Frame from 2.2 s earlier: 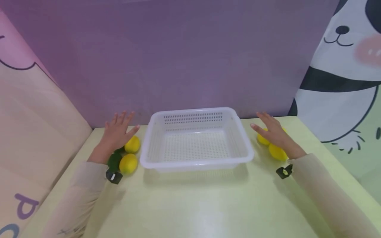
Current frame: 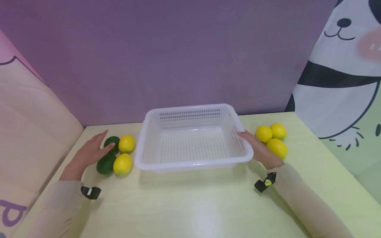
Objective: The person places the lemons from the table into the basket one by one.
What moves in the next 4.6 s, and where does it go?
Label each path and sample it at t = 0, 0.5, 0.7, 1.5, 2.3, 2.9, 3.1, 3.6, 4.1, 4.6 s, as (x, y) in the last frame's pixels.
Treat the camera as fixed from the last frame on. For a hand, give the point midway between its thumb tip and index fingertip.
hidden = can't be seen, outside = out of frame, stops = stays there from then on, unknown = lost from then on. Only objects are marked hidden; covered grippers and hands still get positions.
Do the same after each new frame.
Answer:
dark green lemon: (112, 144) (112, 144) (112, 144) (112, 144) (113, 144) (109, 144) (107, 143) (106, 139) (108, 134) (114, 129)
left hand: (113, 137) (113, 139) (114, 139) (115, 139) (116, 142) (111, 140) (110, 139) (108, 137) (111, 131) (117, 125)

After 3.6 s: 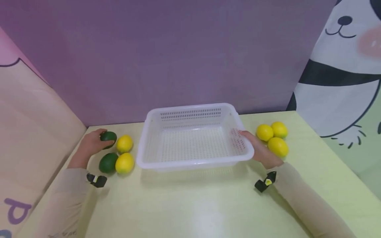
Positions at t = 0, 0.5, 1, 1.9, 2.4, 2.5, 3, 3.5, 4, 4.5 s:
dark green lemon: (108, 139) (110, 133) (116, 128) (133, 120) (141, 117) (142, 117) (148, 115) (158, 112) (167, 113) (171, 118)
left hand: (110, 136) (113, 130) (118, 125) (136, 116) (145, 114) (146, 114) (152, 112) (162, 109) (171, 110) (175, 114)

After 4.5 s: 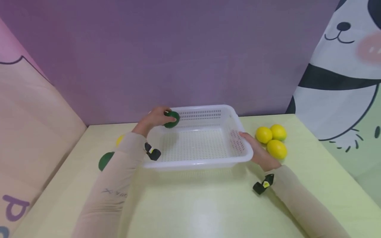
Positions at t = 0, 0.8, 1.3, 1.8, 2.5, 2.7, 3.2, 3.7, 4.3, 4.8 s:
dark green lemon: (171, 119) (172, 125) (171, 130) (172, 132) (172, 135) (175, 138) stops
left hand: (175, 115) (177, 123) (176, 129) (177, 132) (177, 133) (178, 132) (179, 125) (174, 116) (157, 110) (137, 116)

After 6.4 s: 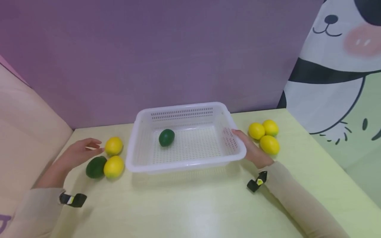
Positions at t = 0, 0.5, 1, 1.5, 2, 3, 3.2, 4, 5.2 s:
dark green lemon: (96, 167) (96, 167) (98, 166) (98, 167) (98, 167) (95, 165) (94, 163) (96, 150) (116, 132)
left hand: (104, 147) (104, 156) (103, 164) (105, 166) (105, 166) (102, 164) (101, 161) (103, 148) (123, 129)

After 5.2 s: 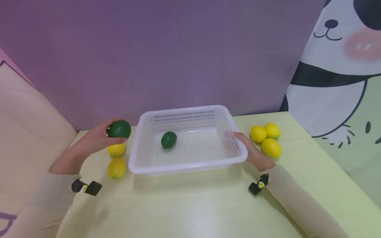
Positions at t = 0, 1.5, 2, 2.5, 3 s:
dark green lemon: (119, 131) (145, 117) (154, 114) (161, 116) (171, 118)
left hand: (126, 129) (152, 116) (160, 113) (166, 114) (176, 116)

